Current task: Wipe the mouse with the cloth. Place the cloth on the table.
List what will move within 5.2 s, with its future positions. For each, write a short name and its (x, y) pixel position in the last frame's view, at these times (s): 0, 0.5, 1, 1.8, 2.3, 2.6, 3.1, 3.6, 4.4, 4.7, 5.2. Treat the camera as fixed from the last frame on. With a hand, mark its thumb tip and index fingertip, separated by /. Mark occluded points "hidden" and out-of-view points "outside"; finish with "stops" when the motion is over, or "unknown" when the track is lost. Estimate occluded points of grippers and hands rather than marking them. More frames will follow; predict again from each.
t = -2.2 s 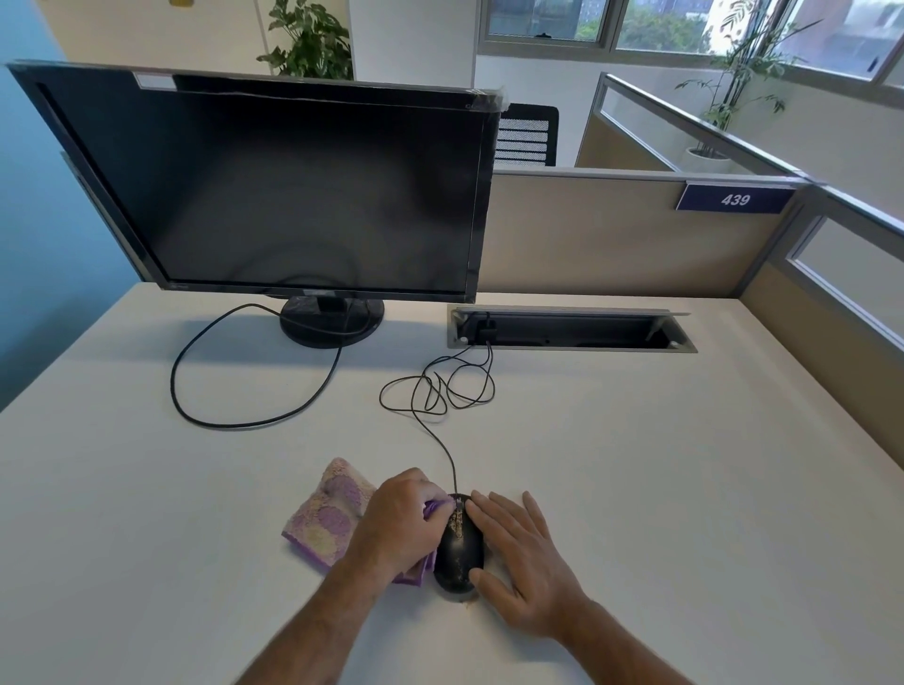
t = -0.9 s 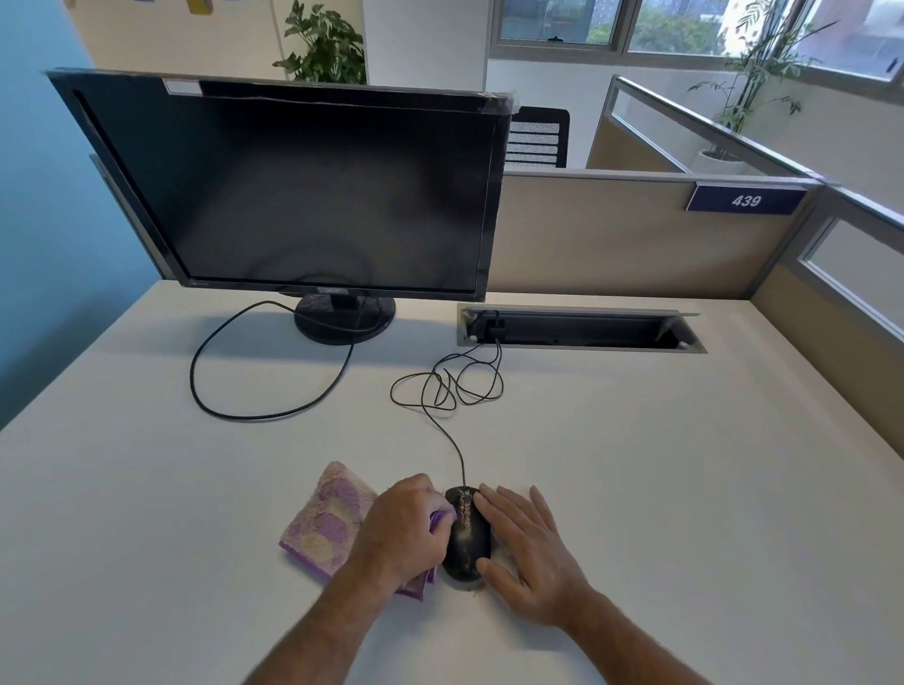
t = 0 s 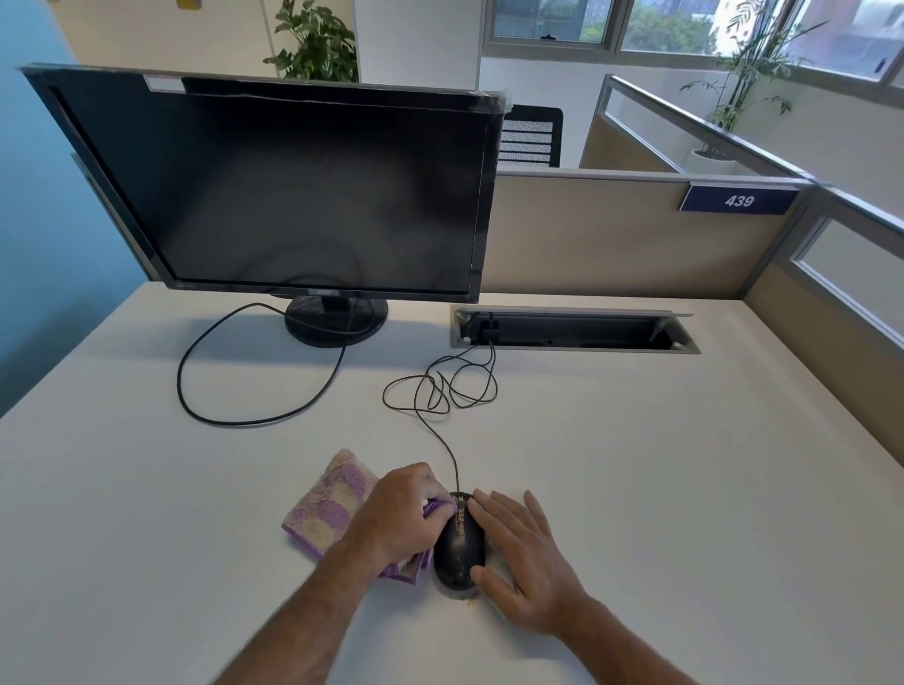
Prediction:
purple and beige patterned cloth: (343, 513) (341, 501) (338, 498) (333, 529) (354, 542) (362, 541) (357, 533) (370, 534) (438, 522) (472, 532) (543, 540)
left hand: (454, 500)/(455, 499) (453, 489)/(454, 490) (448, 481)/(450, 484) (439, 533)/(445, 523) (454, 576)/(471, 563) (459, 590)/(474, 584) (464, 559)/(472, 551) (466, 588)/(482, 586) (429, 434)/(431, 423) (436, 412)/(447, 418) (535, 467)/(514, 457)
right hand: (476, 563)/(473, 500) (477, 562)/(474, 499) (477, 562)/(474, 498) (489, 548)/(474, 501) (490, 551)/(474, 500) (489, 551)/(473, 500) (489, 550)/(473, 501) (490, 550)/(475, 500) (442, 587)/(484, 473) (496, 519)/(490, 481) (551, 458)/(528, 460)

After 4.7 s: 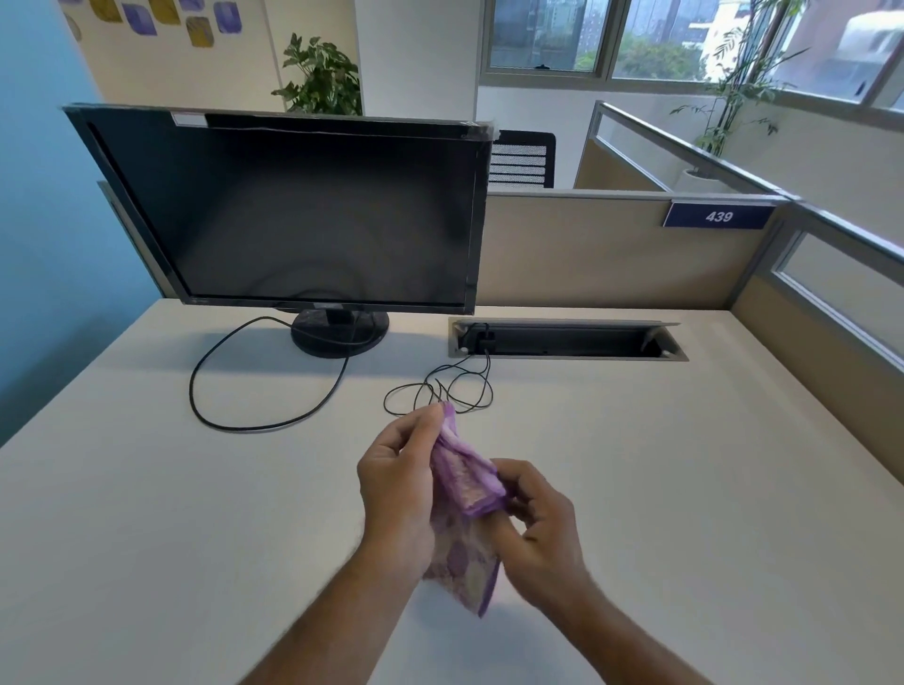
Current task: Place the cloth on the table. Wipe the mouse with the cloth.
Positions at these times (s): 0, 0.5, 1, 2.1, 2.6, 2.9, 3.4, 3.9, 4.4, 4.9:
purple and beige patterned cloth: (465, 516) (529, 520) (547, 521) (569, 545) (577, 583) (548, 611) (547, 600) (545, 594) (535, 569) (538, 554)
left hand: (431, 406)/(442, 413) (520, 451)/(503, 446) (503, 431)/(470, 419) (556, 486)/(543, 424) (455, 558)/(436, 489) (457, 556)/(442, 492) stops
right hand: (486, 503)/(480, 469) (536, 445)/(516, 451) (543, 449)/(520, 463) (555, 459)/(551, 451) (504, 503)/(496, 492) (478, 540)/(459, 528) (485, 518)/(462, 507) (481, 518)/(457, 510) (472, 503)/(449, 493) (464, 483)/(449, 472)

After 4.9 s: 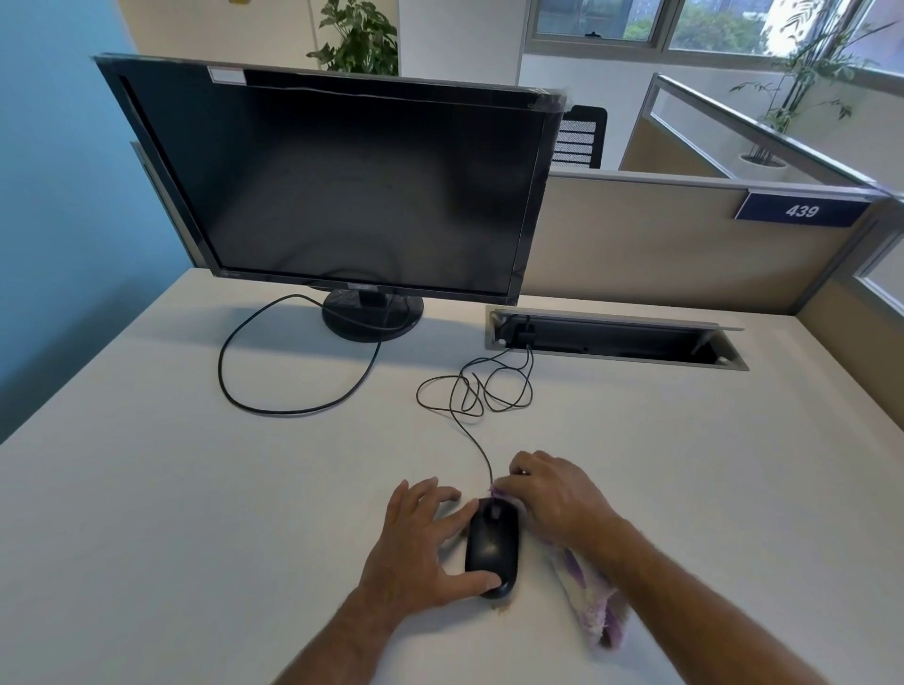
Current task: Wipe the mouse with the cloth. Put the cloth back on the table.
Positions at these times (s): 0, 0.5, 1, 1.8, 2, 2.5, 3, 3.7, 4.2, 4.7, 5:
purple and beige patterned cloth: (582, 579) (586, 594) (596, 603) (571, 582) (571, 571) (595, 593) (598, 661) outside (652, 560) (682, 517) (675, 421)
left hand: (495, 578)/(475, 503) (495, 580)/(473, 506) (497, 581)/(473, 505) (495, 582)/(445, 467) (495, 581)/(445, 468) (499, 582)/(481, 494) (496, 578)/(480, 497) (467, 529)/(458, 470) (646, 517)/(615, 446) (687, 476)/(681, 440) (651, 379)/(659, 368)
right hand: (503, 493)/(486, 478) (517, 511)/(490, 504) (520, 503)/(503, 496) (494, 512)/(468, 507) (494, 502)/(470, 495) (519, 494)/(508, 484) (524, 557)/(501, 541) (550, 573)/(532, 573) (716, 480)/(690, 469) (721, 474)/(712, 461) (717, 393)/(718, 384)

